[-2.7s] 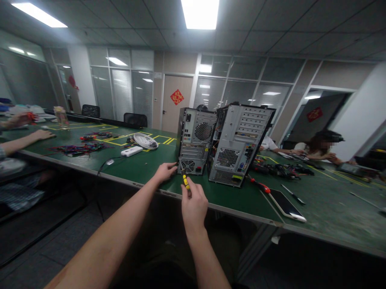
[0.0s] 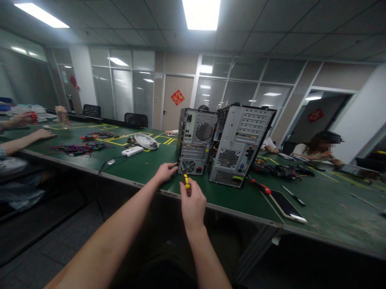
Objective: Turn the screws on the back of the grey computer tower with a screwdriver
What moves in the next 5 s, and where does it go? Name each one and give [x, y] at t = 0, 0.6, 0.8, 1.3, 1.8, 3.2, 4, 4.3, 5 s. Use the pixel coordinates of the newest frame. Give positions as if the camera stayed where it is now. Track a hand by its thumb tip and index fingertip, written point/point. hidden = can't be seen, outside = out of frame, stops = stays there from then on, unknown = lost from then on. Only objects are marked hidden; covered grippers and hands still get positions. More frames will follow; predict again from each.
right hand: [183, 183]/[185, 179] [186, 185]/[184, 177] stops

